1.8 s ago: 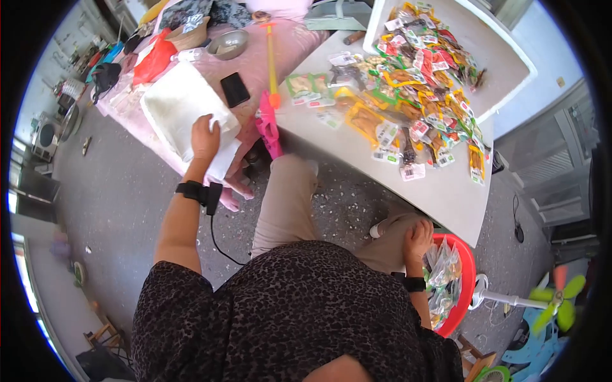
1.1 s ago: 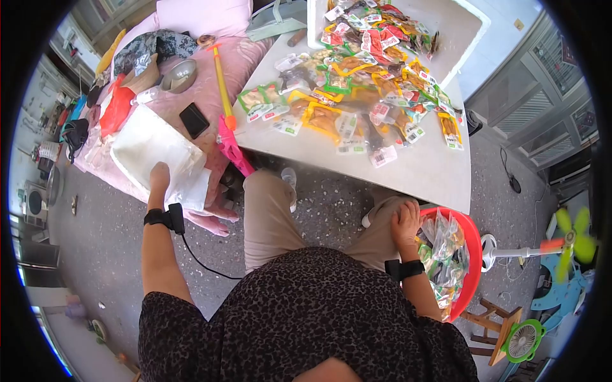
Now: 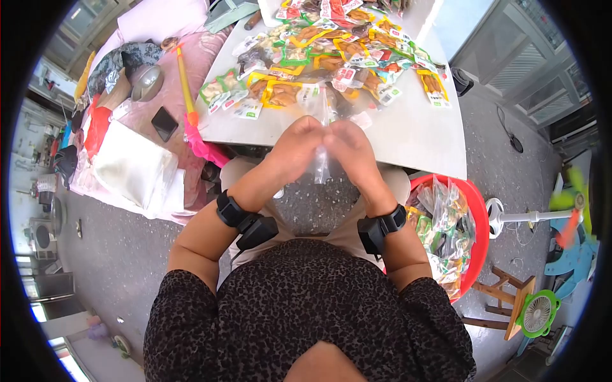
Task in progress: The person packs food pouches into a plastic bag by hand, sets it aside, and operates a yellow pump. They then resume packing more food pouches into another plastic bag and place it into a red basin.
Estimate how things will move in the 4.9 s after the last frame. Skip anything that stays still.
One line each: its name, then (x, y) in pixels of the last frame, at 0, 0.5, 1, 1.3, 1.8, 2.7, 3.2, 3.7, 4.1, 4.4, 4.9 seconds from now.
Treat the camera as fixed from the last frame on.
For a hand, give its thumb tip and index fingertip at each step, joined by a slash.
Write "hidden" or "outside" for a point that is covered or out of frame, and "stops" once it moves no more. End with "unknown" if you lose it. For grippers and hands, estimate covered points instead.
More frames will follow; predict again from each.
clear plastic zip bag: (322, 134) (326, 60) (322, 73) (324, 78) (363, 75) (348, 103) (350, 103) (342, 96) (345, 109) (344, 116) (345, 91)
yellow-edged food pouch: (288, 95) (288, 95) (288, 95) (288, 95) (288, 95) (289, 92) (297, 84) (307, 100) (331, 120) (333, 126) (347, 90)
left hand: (326, 132)/(320, 135) (352, 68)/(347, 76) (339, 87)/(342, 90) (347, 94)/(346, 95) (349, 75)/(350, 77) (312, 101)/(303, 91) (279, 85)/(281, 77) (296, 103)/(300, 95) (302, 131)/(305, 134) (304, 135)/(305, 129) (327, 109)/(335, 106)
right hand: (325, 139)/(328, 129) (351, 88)/(351, 76) (344, 88)/(347, 88) (347, 85)/(349, 93) (400, 67)/(397, 72) (344, 91)/(340, 80) (341, 89)/(339, 81) (331, 89)/(329, 80) (307, 122)/(302, 119) (302, 126)/(298, 123) (327, 108)/(321, 99)

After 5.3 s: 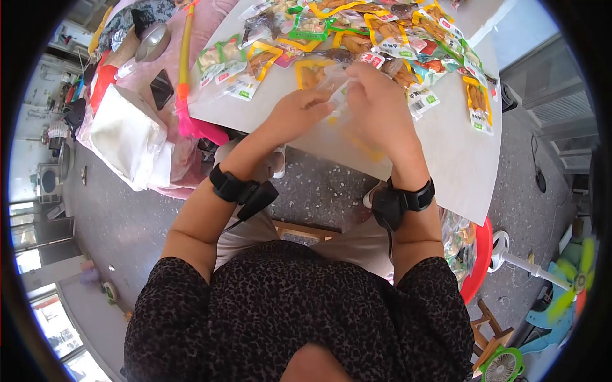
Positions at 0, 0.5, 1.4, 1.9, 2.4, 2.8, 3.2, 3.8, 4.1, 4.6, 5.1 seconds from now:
clear plastic zip bag: (359, 117) (372, 96) (366, 122) (365, 120) (367, 123) (348, 124) (353, 123) (372, 123) (379, 131) stops
yellow-edged food pouch: (361, 124) (376, 114) (365, 139) (384, 138) hidden hidden hidden hidden hidden hidden hidden
yellow-edged food pouch: (317, 79) (318, 87) (279, 98) (358, 114) (369, 126) hidden hidden hidden hidden hidden hidden
yellow-edged food pouch: (254, 70) (254, 70) (254, 70) (254, 70) (254, 70) (254, 70) (262, 64) (265, 93) (263, 126) (298, 157) (340, 129)
left hand: (327, 104)/(325, 98) (325, 121)/(325, 97) (242, 107)/(253, 94) (314, 122)/(325, 111) (337, 126)/(343, 114) (283, 78)/(282, 68) (269, 78)/(269, 67) (250, 102)/(256, 92) (245, 111)/(255, 109) (293, 129)/(303, 128) (309, 110)/(323, 105)
right hand: (357, 85)/(353, 72) (403, 70)/(399, 52) (337, 91)/(338, 71) (306, 119)/(309, 114) (308, 116)/(304, 104) (339, 92)/(334, 78) (344, 89)/(340, 76) (324, 100)/(324, 90) (314, 112)/(320, 106) (305, 129)/(308, 120) (322, 111)/(324, 105)

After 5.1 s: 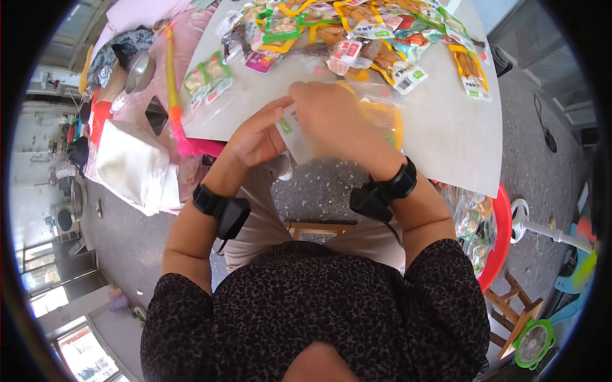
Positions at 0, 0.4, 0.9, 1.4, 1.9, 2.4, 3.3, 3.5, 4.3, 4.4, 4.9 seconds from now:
clear plastic zip bag: (361, 118) (354, 115) (360, 116) (344, 121) (337, 122) (316, 178) (457, 275) (454, 267) (458, 237) (458, 237) hidden
yellow-edged food pouch: (314, 126) (345, 114) (353, 109) hidden hidden hidden hidden hidden hidden hidden hidden
left hand: (289, 111)/(304, 103) (303, 129)/(306, 122) (322, 116)/(321, 101) (308, 141)/(310, 136) (288, 157)/(289, 155) (256, 197)/(256, 167) (273, 189)/(276, 181) (274, 188)/(277, 180) (275, 190)/(280, 183) (271, 187)/(275, 179) (143, 159)/(139, 155)
right hand: (303, 110)/(303, 103) (295, 117)/(292, 112) (305, 97)/(302, 88) (309, 82)/(311, 73) (315, 93)/(320, 84) (381, 202)/(383, 199) (467, 284)/(469, 282) (471, 271)/(472, 268) (489, 248)/(491, 246) (495, 235)/(495, 231) (386, 182)/(386, 176)

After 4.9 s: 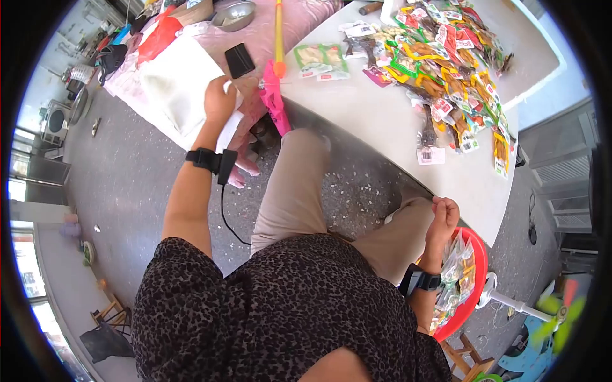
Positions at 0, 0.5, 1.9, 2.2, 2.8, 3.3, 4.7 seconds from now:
clear plastic zip bag: hidden hidden (362, 155) (373, 149) (364, 95) (376, 120) (386, 125)
left hand: (232, 86)/(228, 80) (206, 101)/(204, 103) (368, 192)/(370, 175) (367, 165)/(367, 163) (378, 118)/(382, 110) (416, 99)/(413, 90) (380, 110)/(380, 105)
right hand: (443, 203)/(443, 199) (433, 206)/(432, 203) (372, 180)/(369, 179) (395, 169)/(394, 168) (394, 120)/(394, 117) (399, 118)/(399, 113) (414, 125)/(415, 121)

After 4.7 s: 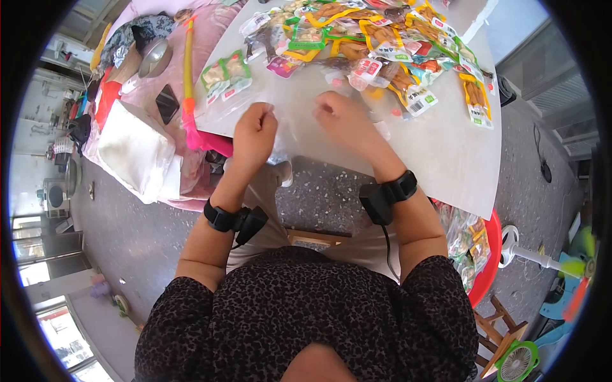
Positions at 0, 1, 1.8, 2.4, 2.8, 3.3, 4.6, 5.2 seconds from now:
clear plastic zip bag: (282, 129) (263, 111) (271, 98) (274, 102) (274, 109) (275, 110) (280, 113) (285, 105)
clear pouch of dark meat: (369, 119) (331, 124) (333, 136) (376, 138) (365, 128) (340, 119) (285, 113) (278, 101)
left hand: (268, 115)/(268, 108) (302, 123)/(302, 115) (303, 107)/(304, 102) (312, 110)/(314, 108) (316, 115)/(318, 112) (313, 114)/(314, 111) (317, 128)/(316, 123) (321, 126)/(321, 124)
right hand: (319, 112)/(322, 105) (331, 112)/(343, 83) (329, 102)/(340, 75) (424, 134)/(426, 135) (424, 133)/(427, 135) (384, 133)/(385, 131) (337, 116)/(339, 117) (404, 118)/(402, 121)

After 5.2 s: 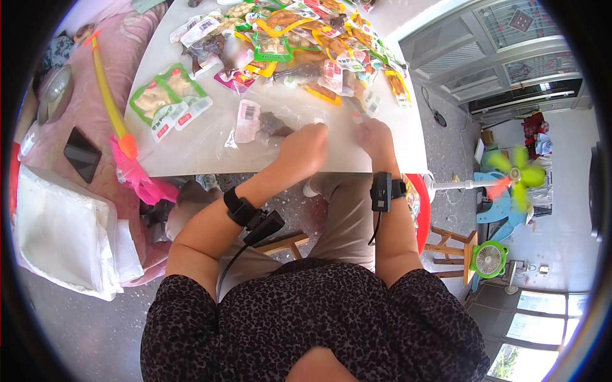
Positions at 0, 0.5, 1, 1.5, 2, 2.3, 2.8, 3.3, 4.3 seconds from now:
clear pouch of dark meat: (354, 98) (354, 98) (353, 84) (362, 105) (335, 123) (335, 126) (378, 134) (371, 129) (323, 144)
left hand: (323, 140)/(320, 138) (322, 140)/(320, 138) (320, 138)/(319, 136) (320, 139)/(319, 137) (321, 141)/(317, 139) (320, 140)/(316, 137) (322, 138)/(321, 136) (322, 134)/(320, 132) (315, 155)/(315, 152)
right hand: (365, 118)/(362, 121) (374, 121)/(374, 122) (349, 84)/(354, 82) (385, 121)/(383, 118) (366, 136)/(367, 132) (344, 144)/(344, 140) (397, 150)/(392, 148) (390, 152)/(388, 148) (348, 161)/(357, 147)

